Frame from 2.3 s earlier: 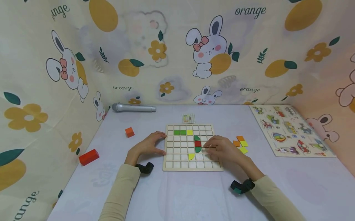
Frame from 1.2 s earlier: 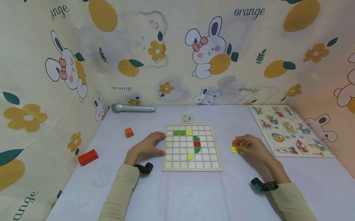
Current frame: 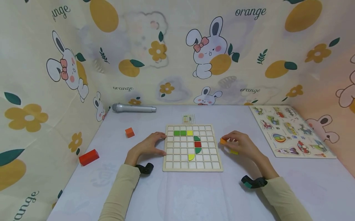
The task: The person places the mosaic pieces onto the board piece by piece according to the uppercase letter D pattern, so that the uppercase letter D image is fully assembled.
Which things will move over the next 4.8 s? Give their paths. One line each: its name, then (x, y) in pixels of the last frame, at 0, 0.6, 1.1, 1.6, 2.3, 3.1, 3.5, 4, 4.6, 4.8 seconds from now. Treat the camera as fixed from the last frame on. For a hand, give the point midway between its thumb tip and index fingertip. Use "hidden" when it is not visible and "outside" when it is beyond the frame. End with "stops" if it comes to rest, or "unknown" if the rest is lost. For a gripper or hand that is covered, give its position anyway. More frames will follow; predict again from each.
orange square tile: (224, 142) (200, 146) (187, 157) (184, 157) stops
right hand: (226, 142) (203, 147) (191, 158) (188, 159) (189, 157) (216, 137) (232, 132) (241, 131) (242, 139) (241, 137)

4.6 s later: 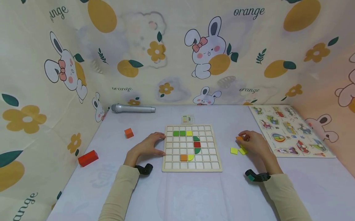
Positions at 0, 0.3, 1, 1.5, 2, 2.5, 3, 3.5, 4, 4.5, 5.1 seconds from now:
orange square tile: (240, 139) (238, 137) (204, 144) (185, 155) (177, 159) stops
right hand: (241, 139) (240, 137) (206, 145) (188, 156) (180, 160) (179, 160) (184, 152) (205, 144) (229, 141) (237, 147) (236, 151)

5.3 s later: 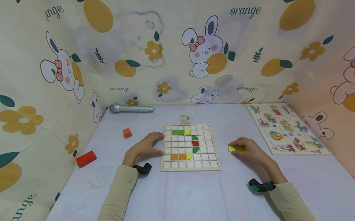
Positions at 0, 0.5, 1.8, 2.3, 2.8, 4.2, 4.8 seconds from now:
yellow square tile: (232, 149) (217, 145) (178, 150) (175, 151) stops
right hand: (233, 150) (219, 146) (180, 151) (179, 151) (178, 151) (228, 138) (239, 139)

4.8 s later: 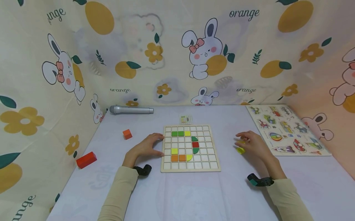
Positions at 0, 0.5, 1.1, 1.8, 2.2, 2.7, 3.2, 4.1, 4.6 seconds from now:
yellow square tile: hidden (241, 143) (242, 143) (211, 143) (191, 144) (177, 145) (174, 145) stops
right hand: (239, 140) (241, 143) (244, 144) (214, 143) (194, 145) (181, 145) (178, 146) (188, 140) (206, 140)

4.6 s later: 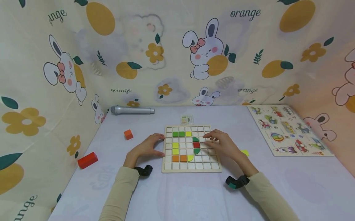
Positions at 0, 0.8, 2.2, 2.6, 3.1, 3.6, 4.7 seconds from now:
yellow square tile: (245, 153) (245, 153) (238, 149) (224, 145) (200, 141) (184, 140) (176, 140)
right hand: (207, 140) (232, 141) (241, 150) (225, 146) (201, 141) (186, 141) (179, 140)

